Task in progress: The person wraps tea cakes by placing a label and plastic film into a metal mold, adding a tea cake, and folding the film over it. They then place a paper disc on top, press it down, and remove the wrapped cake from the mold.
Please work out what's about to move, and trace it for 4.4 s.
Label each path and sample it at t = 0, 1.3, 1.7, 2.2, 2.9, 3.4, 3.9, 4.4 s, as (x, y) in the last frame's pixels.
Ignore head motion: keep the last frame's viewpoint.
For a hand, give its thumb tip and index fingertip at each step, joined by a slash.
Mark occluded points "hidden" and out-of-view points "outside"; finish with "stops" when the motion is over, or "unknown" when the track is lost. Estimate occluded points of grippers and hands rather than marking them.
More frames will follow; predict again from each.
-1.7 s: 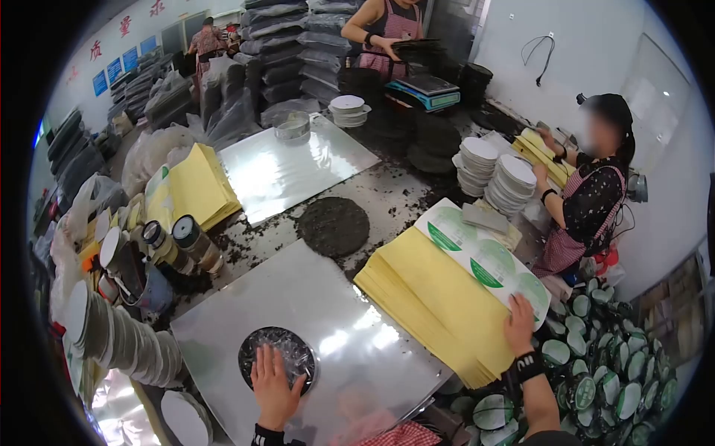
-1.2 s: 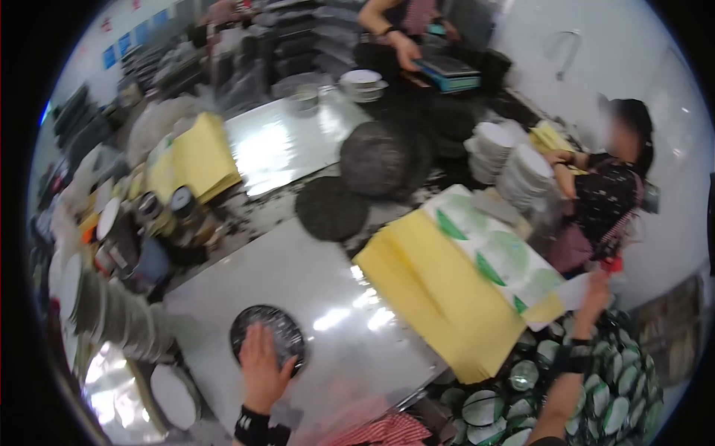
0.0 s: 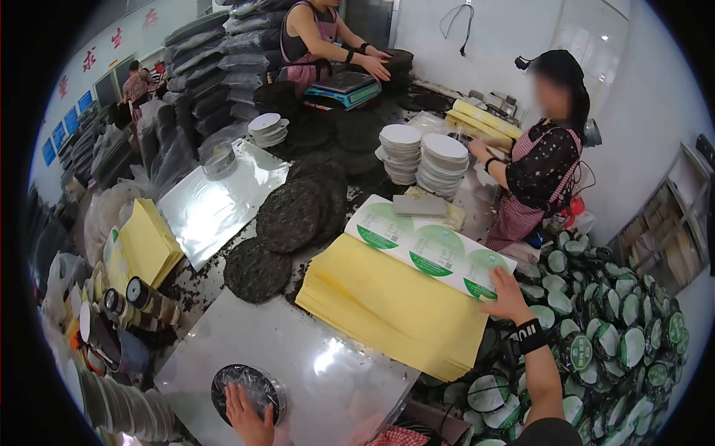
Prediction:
round green and white label: (436, 251) (436, 251) (436, 251) (436, 251) (436, 251) (437, 251) (485, 194) (236, 401)
right hand: (482, 304)/(494, 268) (488, 302)/(490, 281) (480, 304)/(482, 295) (489, 283)/(489, 281) (433, 279)/(431, 270) (431, 280)/(427, 269) (468, 224)/(470, 215) (256, 422)/(230, 390)

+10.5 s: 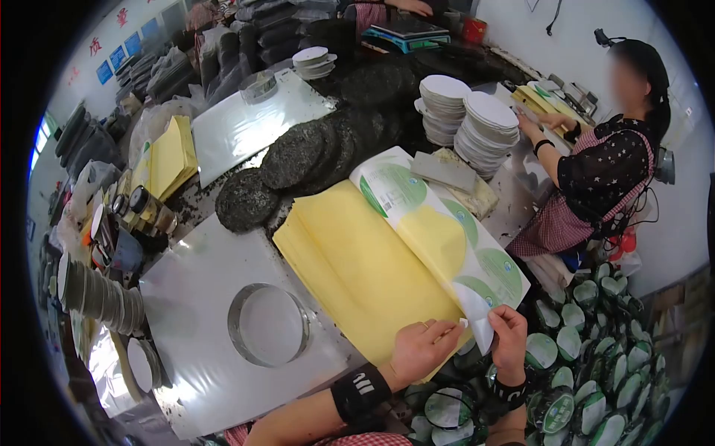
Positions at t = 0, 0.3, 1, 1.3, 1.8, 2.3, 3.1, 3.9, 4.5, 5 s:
metal ring mold: (269, 324) (269, 324) (269, 324) (269, 324) (199, 392) (202, 317) stops
dark round tea cake: (247, 200) (247, 200) (247, 200) (247, 200) (247, 200) (247, 200) (241, 191) (189, 312) (191, 314) (199, 313)
round green and white label: (479, 306) (484, 303) (487, 287) stops
clear plastic film sheet: hidden hidden (217, 329) (206, 334) (193, 332) (222, 318) stops
white paper disc: (141, 363) (141, 363) (141, 363) (141, 363) (141, 363) (139, 363) (156, 314) hidden hidden hidden
left hand: (452, 339)/(463, 327) (467, 349)/(478, 330) (206, 425)/(198, 419) (202, 420)/(201, 417) (166, 400)/(164, 397) (152, 379)/(141, 372) (160, 349)/(158, 338) (203, 344)/(170, 298) (201, 355)/(189, 340) (228, 425)/(219, 405)
right hand: (490, 315)/(487, 316) (503, 308)/(502, 311) (346, 367)/(348, 326) (267, 367)/(254, 336) (230, 406)/(221, 392) (312, 419)/(297, 409) (259, 216)/(247, 202) (206, 320)/(183, 286) (208, 317)/(197, 298) (218, 326)/(206, 308)

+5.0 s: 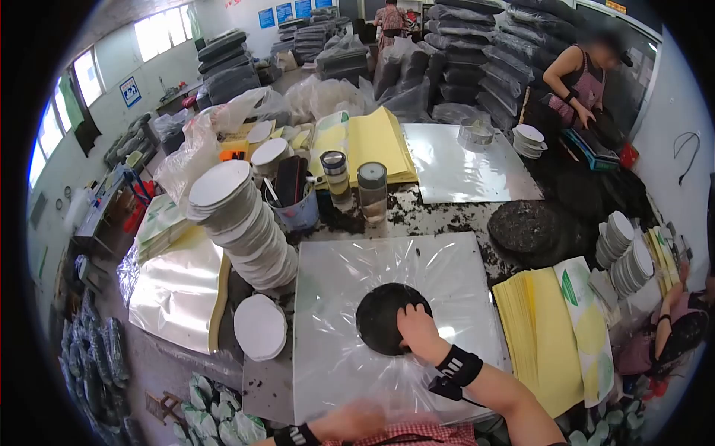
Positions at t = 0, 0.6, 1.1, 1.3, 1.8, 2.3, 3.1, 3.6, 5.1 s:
metal ring mold: (394, 321) (394, 321) (394, 321) (394, 321) (394, 321) (394, 321) (394, 321) (394, 321) (440, 349)
round green and white label: (603, 374) (603, 374) (603, 374) (603, 374) (603, 374) (603, 374) (603, 374) (614, 374) (393, 321)
clear plastic film sheet: (393, 328) (392, 312) (392, 310) (386, 304) (394, 294) (400, 319) (408, 321) (408, 321) (398, 321)
left hand: (371, 432)/(379, 412) (400, 336)/(393, 326) (397, 330)/(391, 324) (392, 337)/(387, 326) (406, 329)/(391, 307) (402, 331)/(391, 311) (406, 344)/(401, 308) (409, 344)/(404, 308) (409, 356)/(410, 330)
right hand: (407, 338)/(406, 318) (470, 316)/(475, 306) (432, 340)/(448, 313) (396, 318)/(399, 295) (413, 295)/(412, 282) (400, 338)/(397, 326) (434, 332)/(434, 324) (619, 382)/(622, 382) (389, 337)/(389, 304)

